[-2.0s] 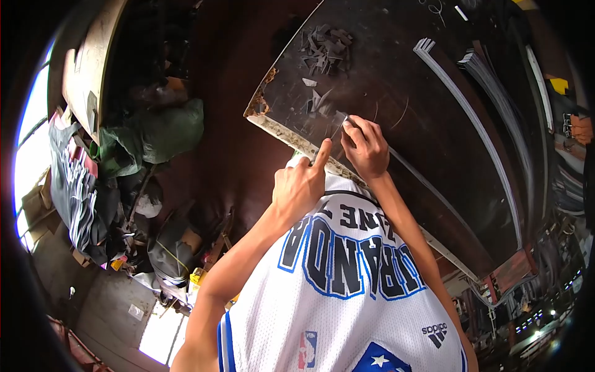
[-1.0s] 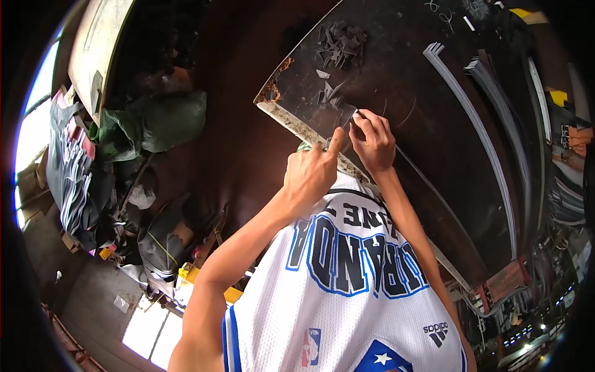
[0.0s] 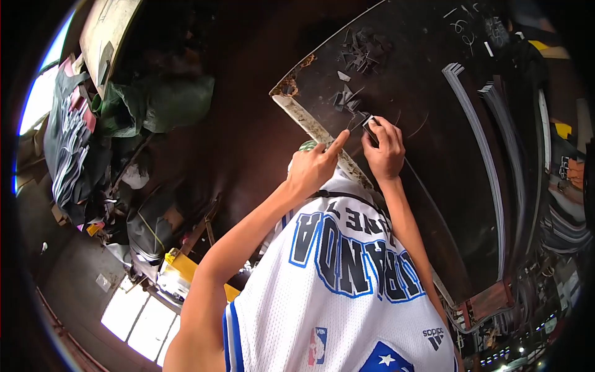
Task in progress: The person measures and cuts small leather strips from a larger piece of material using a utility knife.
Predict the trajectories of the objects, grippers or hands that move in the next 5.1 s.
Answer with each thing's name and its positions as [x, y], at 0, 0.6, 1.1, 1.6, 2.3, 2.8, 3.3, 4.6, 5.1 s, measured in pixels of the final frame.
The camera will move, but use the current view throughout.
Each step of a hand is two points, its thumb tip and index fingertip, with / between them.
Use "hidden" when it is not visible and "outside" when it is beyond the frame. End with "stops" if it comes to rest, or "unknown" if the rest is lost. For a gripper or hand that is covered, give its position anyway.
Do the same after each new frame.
red and teal utility knife: [337, 142] [343, 145] [323, 142] [334, 86] [351, 75] [431, 40] [419, 46] stops
stack of long dark leather strips: [416, 184] [416, 186] [414, 196] [415, 206] [428, 209] [431, 214] [432, 207] [433, 215] [435, 219]
small leather offcuts: [347, 96] [347, 96] [347, 96] [352, 67] [369, 66] hidden hidden hidden hidden
left hand: [335, 155]/[345, 130] [337, 162]/[348, 133] [312, 146]/[326, 139] [322, 76]/[342, 81] [335, 65]/[354, 70] [423, 47]/[439, 40] [409, 114]/[417, 109] [387, 135]/[402, 125] [378, 133]/[416, 130]
right hand: [369, 132]/[371, 123] [368, 132]/[370, 123] [369, 130]/[373, 124] [371, 131]/[379, 124] [387, 132]/[393, 120] [392, 131]/[400, 120] [394, 137]/[404, 125] [389, 143]/[400, 135] [385, 144]/[403, 131]

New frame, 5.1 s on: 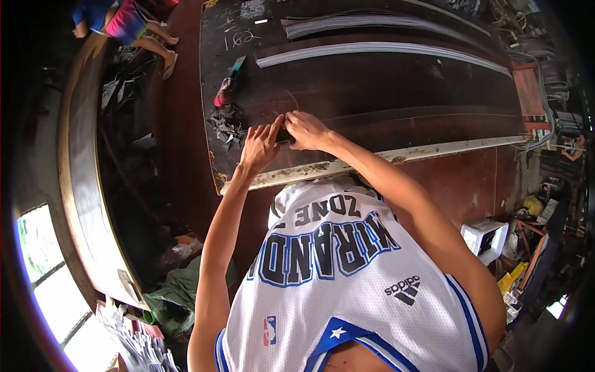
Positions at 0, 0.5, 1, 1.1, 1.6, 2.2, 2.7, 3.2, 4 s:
left hand: [277, 146]/[280, 114] [276, 146]/[281, 116] [278, 147]/[279, 118] [282, 146]/[279, 117] [282, 136]/[278, 134] [277, 137]/[277, 135] [278, 136]/[277, 137] [278, 136]/[273, 137] [306, 148]/[303, 120]
right hand: [293, 144]/[289, 124] [292, 144]/[288, 124] [292, 149]/[287, 125] [290, 148]/[287, 127] [289, 142]/[288, 133] [284, 141]/[284, 131] [286, 149]/[285, 132] [354, 136]/[347, 112] [414, 121]/[413, 109]

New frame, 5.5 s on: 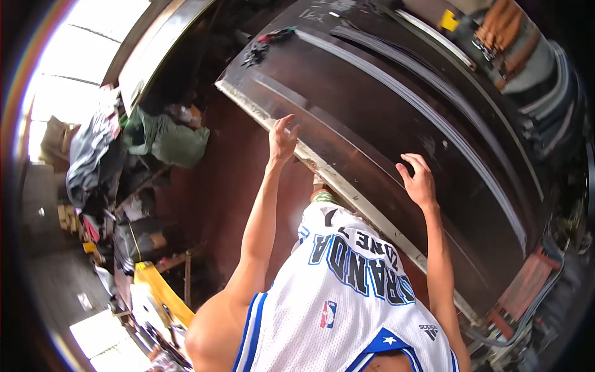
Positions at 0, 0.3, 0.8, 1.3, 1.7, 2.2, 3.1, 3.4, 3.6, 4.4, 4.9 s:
stack of long dark leather strips: [364, 152] [364, 152] [375, 151] [371, 160] [379, 175] [380, 172] [370, 158] [365, 154] [370, 156] [380, 153] [403, 133]
left hand: [298, 129]/[292, 115] [245, 102]/[245, 98] [261, 90]/[273, 76] [270, 89]/[274, 87] [269, 91]/[275, 87] [268, 92]/[276, 87] [266, 86]/[277, 77] [230, 67]/[227, 65] [274, 106]/[273, 102] [334, 117]/[333, 121] unknown
right hand: [399, 165]/[404, 157] [320, 107]/[325, 105] [275, 100]/[293, 90] [273, 92]/[287, 89] [274, 93]/[288, 91] [270, 94]/[285, 90] [261, 88]/[268, 93] [260, 85]/[269, 92] [262, 83]/[271, 88] [253, 72]/[265, 79] unknown

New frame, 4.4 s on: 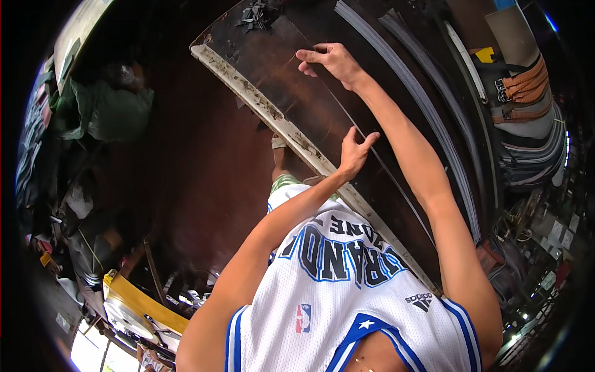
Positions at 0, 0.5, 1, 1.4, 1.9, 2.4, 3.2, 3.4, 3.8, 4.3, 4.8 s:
stack of long dark leather strips: [370, 144] [421, 152] [518, 176] [489, 141] [457, 131] [497, 113] [411, 200] [396, 197] [357, 173] [390, 200] [405, 214]

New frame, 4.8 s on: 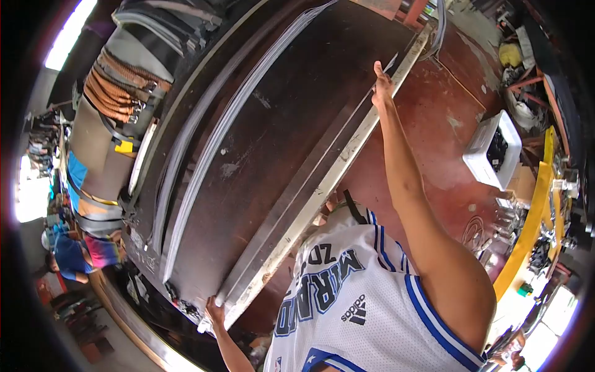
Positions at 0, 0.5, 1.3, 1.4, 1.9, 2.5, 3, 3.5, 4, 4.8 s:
stack of long dark leather strips: [305, 177] [309, 169] [357, 105] [360, 104] [371, 92] [385, 83] [386, 84] [391, 85] [392, 84] [384, 90]
left hand: [223, 304]/[215, 297] [223, 292]/[204, 278] [377, 72]/[364, 67] [378, 73]/[366, 68] [391, 65]/[379, 59] [389, 64]/[381, 57] [391, 65]/[385, 51] [393, 63]/[383, 54] [392, 64]/[383, 51] [388, 63]/[378, 40]
right hand: [377, 60]/[377, 73] [373, 61]/[382, 67] [359, 79]/[365, 76] [362, 77]/[367, 76] [382, 69]/[391, 68] [392, 74]/[395, 68] [404, 70]/[403, 69] [406, 74]/[404, 75] [412, 80]/[409, 78] [429, 90]/[426, 91]

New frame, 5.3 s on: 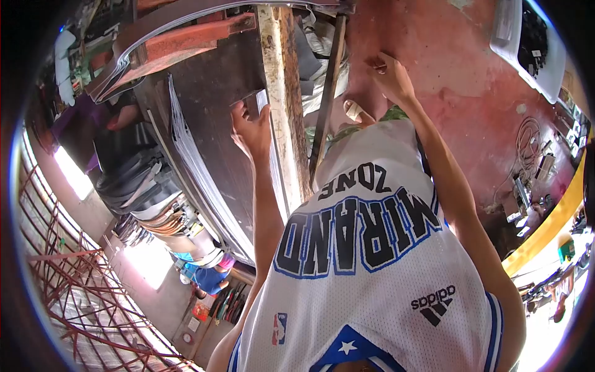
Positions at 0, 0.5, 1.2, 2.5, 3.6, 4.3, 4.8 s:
stack of long dark leather strips: [273, 172] [269, 172] [268, 172] [265, 176] [264, 191] [284, 211] [282, 224]
left hand: [267, 106]/[240, 100] [258, 106]/[240, 101] [257, 101]/[226, 92] [261, 100]/[238, 105] [258, 109]/[240, 110] [290, 146]/[255, 153] [283, 227]/[266, 226]
right hand: [367, 67]/[371, 59] [404, 79]/[406, 74] [411, 100]/[413, 96] [412, 92]/[415, 88] [381, 75]/[379, 70] [278, 135]/[247, 146] [267, 124]/[235, 134]

